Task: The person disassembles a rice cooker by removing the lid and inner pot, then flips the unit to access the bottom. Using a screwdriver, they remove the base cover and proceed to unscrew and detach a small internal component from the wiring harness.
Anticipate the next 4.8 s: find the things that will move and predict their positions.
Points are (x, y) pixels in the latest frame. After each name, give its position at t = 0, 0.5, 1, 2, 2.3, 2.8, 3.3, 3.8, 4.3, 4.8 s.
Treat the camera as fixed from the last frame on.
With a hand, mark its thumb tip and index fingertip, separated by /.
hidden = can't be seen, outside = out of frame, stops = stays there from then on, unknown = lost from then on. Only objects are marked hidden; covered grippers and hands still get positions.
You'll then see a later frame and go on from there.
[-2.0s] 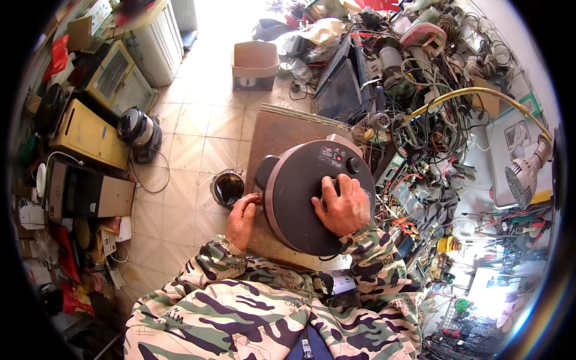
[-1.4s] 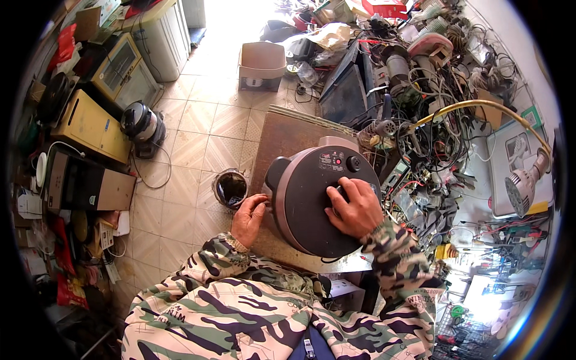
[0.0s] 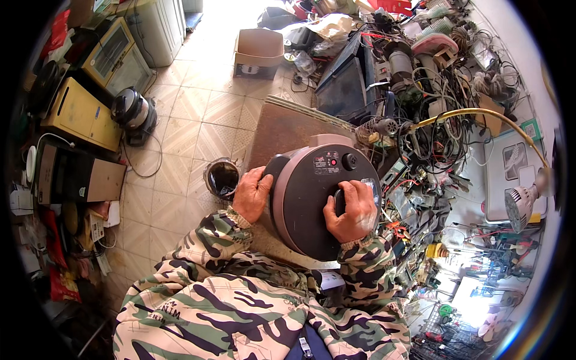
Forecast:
round pink and black cooker lid: (328, 202) (358, 191) (400, 150) (409, 117) (404, 120) stops
black inner pot: hidden (327, 202) (327, 202) (327, 202) (327, 202) (327, 202) (325, 200) (335, 204) (349, 223) (187, 247)
left hand: (270, 176)/(269, 167) (272, 178)/(266, 161) (369, 139)/(378, 91) (387, 79)/(379, 65) (373, 80)/(362, 71) (291, 167)/(283, 154) (283, 175)/(275, 166) (295, 173)/(282, 172) (248, 184)/(234, 185) (105, 221)/(98, 226)
right hand: (333, 198)/(342, 184) (377, 166)/(379, 157) (402, 119)/(396, 129) (379, 217)/(380, 211) (356, 233)/(361, 226) (350, 223)/(357, 223) (347, 221)/(356, 219) (359, 224)/(363, 223) (361, 251)/(372, 245) (235, 265)/(249, 249)

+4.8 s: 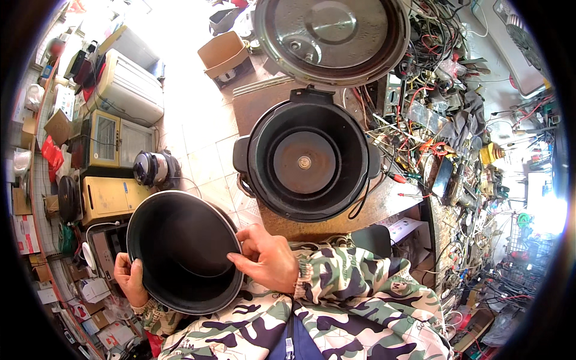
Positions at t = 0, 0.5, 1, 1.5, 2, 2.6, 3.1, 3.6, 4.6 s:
round pink and black cooker lid: (331, 31) (331, 31) (331, 31) (331, 31) (331, 31) (331, 31) (331, 31) (331, 31) (320, 82)
black inner pot: (185, 252) (183, 224) (188, 106) (231, 96) (243, 95) (243, 94) (252, 87) stops
left hand: (137, 259)/(133, 264) (148, 234)/(144, 239) (160, 131)/(158, 135) (206, 113)/(203, 118) (216, 111)/(213, 117) (216, 112)/(213, 118) (242, 110)/(239, 115) (220, 141)/(230, 142) (233, 143)/(243, 135)
right hand: (233, 256)/(241, 237) (224, 218)/(232, 207) (237, 80)/(243, 72) (272, 82)/(277, 73) (255, 107)/(259, 96) (353, 204)/(365, 197) (347, 201)/(363, 192) (415, 84)/(419, 77) (367, 119)/(391, 58)

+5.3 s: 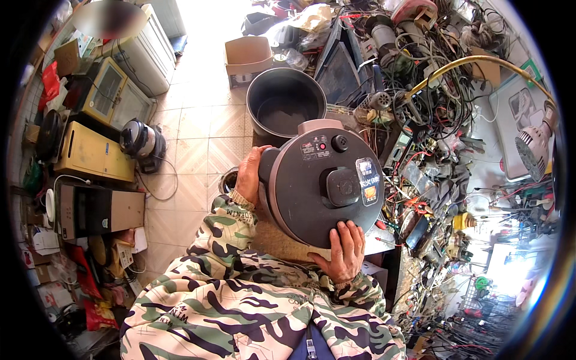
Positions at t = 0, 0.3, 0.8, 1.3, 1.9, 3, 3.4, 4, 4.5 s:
pink and black rice cooker body: (301, 193) (308, 192) (309, 193) (313, 193) (316, 190) (296, 183) (296, 182) (290, 181) (295, 182)
round pink and black cooker lid: (327, 187) (327, 187) (325, 187) (329, 190) (331, 188) (286, 174) (287, 176) (284, 178) (291, 178)
black power cord: hidden hidden hidden hidden hidden (349, 235) (349, 248) (406, 204) (406, 191)
left hand: (255, 146)/(272, 146) (272, 152)/(272, 149) (268, 154)/(274, 149) (269, 154)/(278, 148) (267, 152)/(278, 147) (234, 145)/(246, 144) (233, 147)/(244, 146) (230, 137)/(235, 143) (267, 132)/(252, 143)
right hand: (313, 251)/(333, 229) (335, 223)/(358, 201) (321, 193)/(325, 169) (328, 175)/(338, 171) (322, 176)/(338, 162) (319, 250)/(328, 233) (343, 248)/(343, 243) (397, 218)/(396, 213) (362, 201)/(357, 203)

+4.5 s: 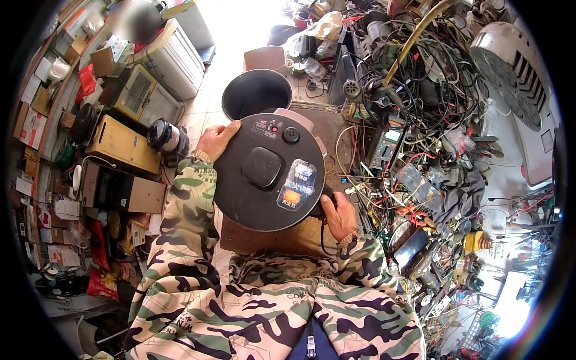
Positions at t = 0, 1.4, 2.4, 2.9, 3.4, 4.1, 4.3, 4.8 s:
pink and black rice cooker body: (272, 175) (268, 210) (279, 214) (300, 197) (299, 175) (292, 189) (293, 199) (301, 205)
round pink and black cooker lid: (268, 171) (265, 269) (281, 286) (287, 273) (291, 252) hidden hidden hidden
left hand: (234, 123)/(231, 135) (202, 204)/(218, 204) (216, 201)/(239, 201) (229, 171)/(255, 173) (227, 154)/(253, 152) (228, 162)/(253, 155) (228, 169)/(249, 159) (262, 194)/(254, 160)
right hand: (322, 195)/(326, 201) (326, 220)/(308, 224) (345, 215)/(321, 217) (364, 191)/(347, 185) (369, 174)/(354, 163) (365, 181)/(349, 163) (363, 195)/(348, 176) (358, 209)/(346, 192)

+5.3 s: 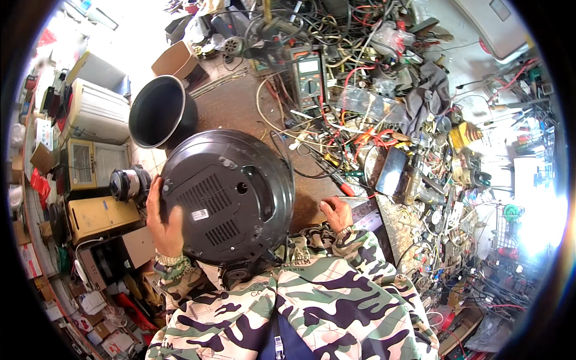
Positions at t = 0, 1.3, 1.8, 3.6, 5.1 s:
red-handled screwdriver: (343, 185) (343, 185) (344, 186) (376, 177) (224, 277)
left hand: (174, 210)/(158, 180) (178, 212)/(172, 189) (191, 194)/(177, 171) (166, 201)/(156, 181) (175, 195)/(161, 178)
right hand: (321, 202)/(322, 201) (375, 180)/(376, 177) (341, 197)/(343, 193) (369, 176)/(370, 164) (233, 281)/(204, 266)

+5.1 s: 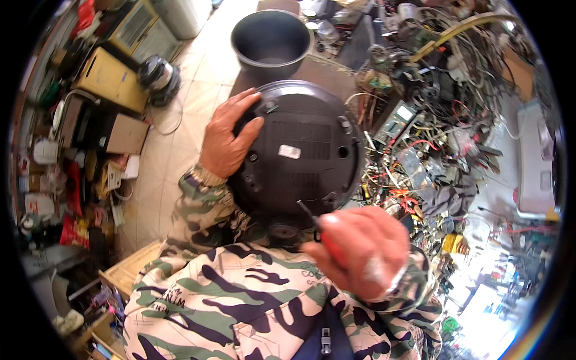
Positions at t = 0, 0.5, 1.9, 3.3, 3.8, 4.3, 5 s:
red-handled screwdriver: (326, 236) (309, 210) (281, 225) (314, 217) (339, 221) (346, 215) (367, 232)
left hand: (255, 122)/(251, 97) (233, 124)/(239, 98) (219, 116)/(228, 95) (249, 123)/(252, 105) (254, 137)/(263, 121) (291, 207)/(294, 186) (324, 224)/(323, 214)
right hand: (306, 244)/(319, 216) (249, 255)/(273, 257) (222, 267)/(227, 239) (314, 226)/(329, 207) (327, 224)/(338, 203) (329, 216)/(342, 185) (349, 229)/(370, 214)

